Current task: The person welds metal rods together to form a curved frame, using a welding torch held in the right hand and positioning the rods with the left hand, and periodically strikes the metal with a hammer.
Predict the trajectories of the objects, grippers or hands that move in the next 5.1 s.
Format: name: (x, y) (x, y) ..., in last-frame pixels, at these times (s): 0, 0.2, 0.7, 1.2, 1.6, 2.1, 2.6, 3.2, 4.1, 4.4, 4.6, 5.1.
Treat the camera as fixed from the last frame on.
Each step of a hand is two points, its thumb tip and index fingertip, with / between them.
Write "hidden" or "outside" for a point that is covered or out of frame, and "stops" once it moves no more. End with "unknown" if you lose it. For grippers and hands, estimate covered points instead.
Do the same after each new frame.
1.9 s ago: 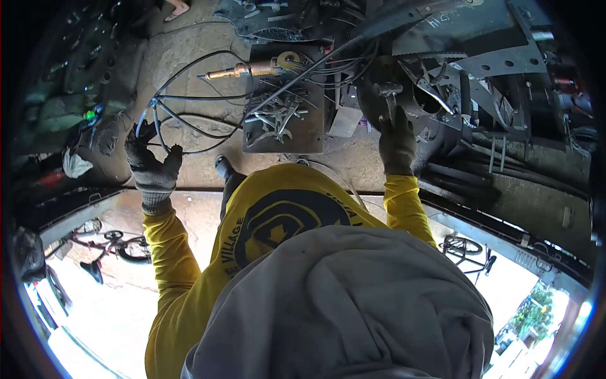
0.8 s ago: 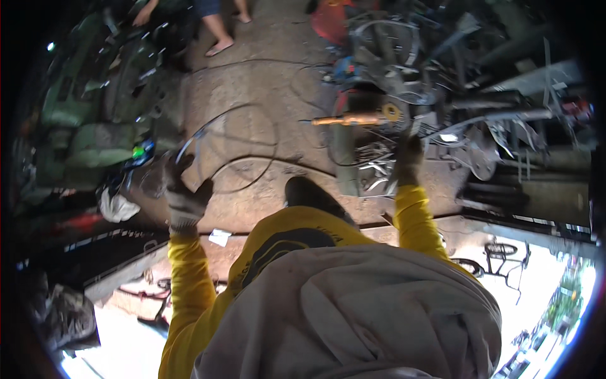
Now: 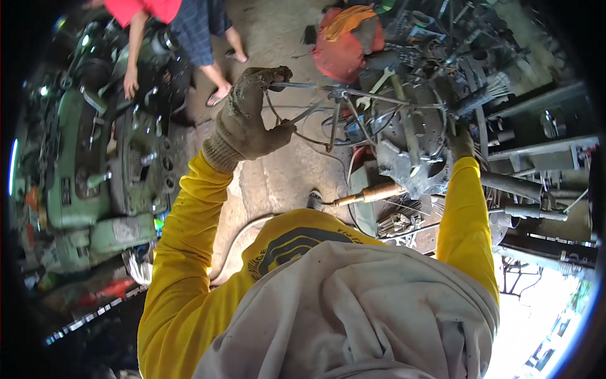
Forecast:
dome-shaped metal rod frame: (331, 112) (363, 81) (391, 75) (395, 76) (434, 99) (445, 110) (451, 115) (438, 141) (428, 149) (426, 150) (426, 152) (428, 156)
welding electrode holder with rod: hidden hidden hidden hidden hidden (530, 209) (524, 226) (359, 283) (347, 270) (338, 262) (338, 257) (342, 252)
left hand: (284, 122)/(286, 73) (302, 75)/(317, 28) (357, 42)/(394, 18) (365, 75)/(398, 31) (385, 121)/(417, 61) (416, 113)/(453, 73) (416, 111)/(463, 86) (409, 130)/(450, 133) (404, 134)/(442, 144) (404, 142)/(441, 155) (405, 144)/(443, 156) (406, 149)/(442, 160)
right hand: (447, 127)/(455, 122) (443, 132)/(449, 128) (444, 140)/(442, 115) (388, 122)/(403, 123) (416, 138)/(425, 135) (520, 201)/(522, 205) (546, 231)/(541, 225) (348, 261)/(356, 262) (334, 245)/(341, 248) (326, 237)/(333, 243) (325, 233)/(330, 239) (328, 228)/(332, 235)

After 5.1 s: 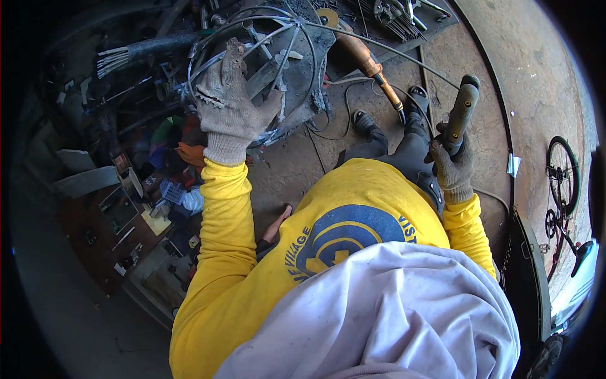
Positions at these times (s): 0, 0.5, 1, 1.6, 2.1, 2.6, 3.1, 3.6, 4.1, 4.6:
dome-shaped metal rod frame: (254, 59) (255, 58) (254, 58) (254, 59) (250, 60) (253, 59) (253, 60) (238, 58) (240, 57) (236, 53)
welding electrode holder with rod: (460, 116) (455, 112) (454, 110) (454, 111) (456, 109) (461, 110) (473, 111) (482, 111) stops
left hand: (270, 87)/(239, 41) (269, 86)/(241, 42) (274, 89)/(240, 41) (269, 86)/(243, 42) (277, 89)/(248, 54) (277, 88)/(242, 42) (261, 95)/(232, 49) (241, 106)/(200, 70) (249, 105)/(202, 76) (244, 104)/(201, 82)
right hand: (431, 142)/(439, 127) (430, 140)/(437, 122) (430, 138)/(436, 120) (429, 139)/(435, 122) (430, 138)/(436, 121) (434, 137)/(441, 121) (443, 135)/(448, 117) (450, 130)/(456, 112) stops

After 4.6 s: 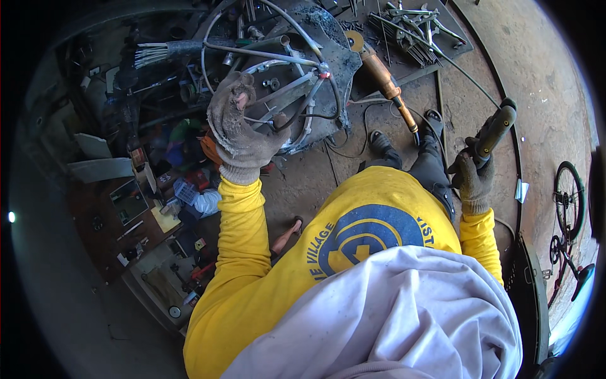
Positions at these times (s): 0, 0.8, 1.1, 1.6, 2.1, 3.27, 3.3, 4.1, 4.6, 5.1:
dome-shaped metal rod frame: (276, 66) (271, 63) (273, 64) (278, 76) (282, 90) (276, 92) (275, 94) (289, 66) (304, 81) (310, 86)
welding electrode holder with rod: (492, 134) (494, 134) (495, 134) (498, 136) (499, 135) (503, 133) (503, 132) (517, 153) (498, 147) (485, 141)
left hand: (277, 113)/(247, 87) (278, 112)/(248, 93) (285, 117)/(253, 93) (292, 125)/(262, 86) (314, 113)/(284, 76) (240, 127)/(253, 109) (240, 120)/(255, 103) (233, 31)/(243, 37) (235, 45)/(253, 43) (247, 30)/(263, 29)
right hand: (462, 152)/(468, 137) (465, 152)/(470, 137) (466, 152)/(470, 138) (468, 154)/(472, 140) (469, 154)/(473, 141) (474, 151)/(478, 137) (475, 150)/(478, 137) (486, 167)/(492, 152) (470, 172)/(476, 154) (461, 168)/(469, 153)

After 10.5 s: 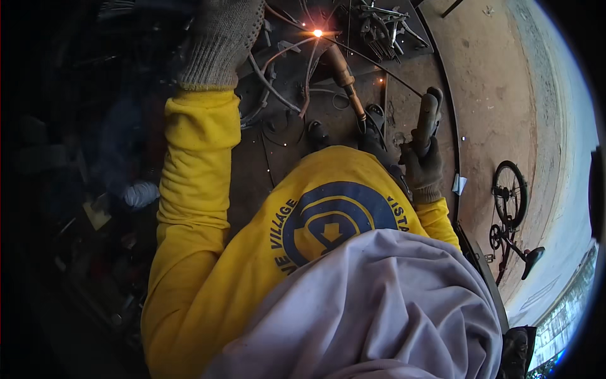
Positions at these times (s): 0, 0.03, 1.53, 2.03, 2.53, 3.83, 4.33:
welding electrode holder with rod: (427, 122) (427, 122) (429, 120) (422, 119) (420, 119) (419, 116) (422, 110)

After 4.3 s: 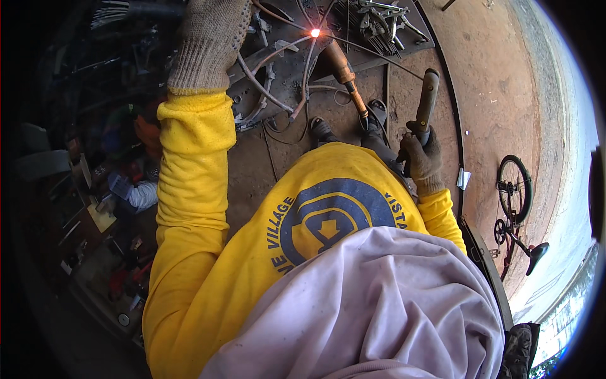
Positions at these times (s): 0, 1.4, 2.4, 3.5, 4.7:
welding electrode holder with rod: (425, 107) (417, 113) (428, 116) (415, 115) (480, 69)
right hand: (405, 137)/(410, 127) (398, 138)/(411, 126) (407, 139)/(416, 126) (396, 139)/(408, 128) (459, 81)/(465, 79)

